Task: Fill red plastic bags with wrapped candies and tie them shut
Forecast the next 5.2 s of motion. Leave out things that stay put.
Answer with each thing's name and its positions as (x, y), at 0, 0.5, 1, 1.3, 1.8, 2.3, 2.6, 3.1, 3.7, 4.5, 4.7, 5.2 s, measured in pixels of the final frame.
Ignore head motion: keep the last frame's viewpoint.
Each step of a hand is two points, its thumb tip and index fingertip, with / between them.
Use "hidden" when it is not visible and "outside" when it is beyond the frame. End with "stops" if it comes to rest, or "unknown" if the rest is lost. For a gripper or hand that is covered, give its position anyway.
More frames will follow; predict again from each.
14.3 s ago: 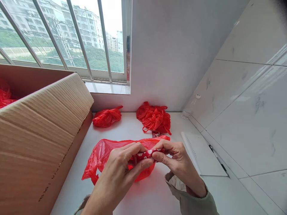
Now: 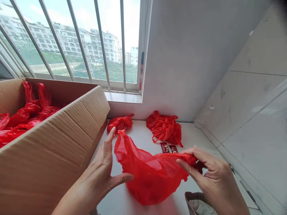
red plastic bag: (152, 176) (161, 177) (158, 182) (159, 178) (163, 198) (158, 182) (158, 195) (150, 182) (149, 167) (146, 172) stops
left hand: (130, 168)/(113, 128) (152, 154)/(149, 178) (157, 157)/(155, 163) (154, 153)/(147, 157) (166, 179)/(168, 196) (167, 207)/(166, 211) (147, 185)/(151, 197) (144, 161)/(141, 176) (127, 162)/(125, 174) (127, 169)/(113, 180) (125, 170)/(123, 163) (127, 170)/(121, 178)
right hand: (180, 159)/(180, 161) (187, 154)/(188, 154) (175, 154)/(173, 155) (183, 148)/(182, 150) (171, 165)/(163, 162) unknown

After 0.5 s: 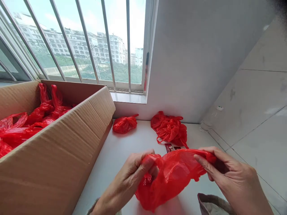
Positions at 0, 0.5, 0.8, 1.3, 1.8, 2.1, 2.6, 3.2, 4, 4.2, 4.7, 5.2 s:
red plastic bag: (167, 178) (162, 183) (163, 179) (167, 200) (163, 183) (163, 196) (155, 183) (154, 167) (150, 172) stops
left hand: (158, 155)/(155, 178) (162, 157)/(160, 163) (159, 154)/(153, 157) (172, 180)/(174, 198) (174, 209)/(172, 212) (153, 185)/(156, 197) (149, 161)/(147, 176) (133, 161)/(130, 173) (133, 168)/(119, 178) (130, 169)/(128, 162) (132, 168)/(127, 177) (129, 167)/(126, 179)
right hand: (194, 156)/(195, 156) (181, 156)/(179, 156) (190, 150)/(189, 151) (177, 166)/(169, 163) unknown

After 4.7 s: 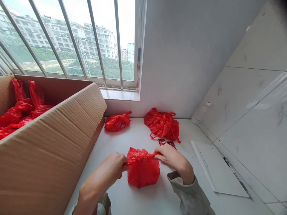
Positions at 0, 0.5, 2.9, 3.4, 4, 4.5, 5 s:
red plastic bag: (143, 168) (143, 169) (115, 138) stops
red plastic bag: (162, 127) (162, 127) (161, 127) (157, 136) (147, 183) (151, 181) (142, 177)
right hand: (157, 157)/(158, 161) (160, 157)/(165, 164) (163, 128)/(161, 121) (163, 130)/(161, 129) (153, 176)/(150, 158) (157, 168)/(156, 169) (165, 164)/(162, 161)

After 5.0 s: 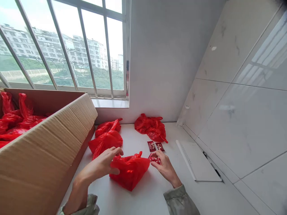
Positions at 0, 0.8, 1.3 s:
red plastic bag: (130, 170) (130, 163) (130, 165)
left hand: (118, 166)/(124, 158) (120, 151)/(120, 151) (119, 166)/(117, 163)
right hand: (152, 161)/(150, 159) (149, 153)/(147, 153) (149, 151)/(152, 153)

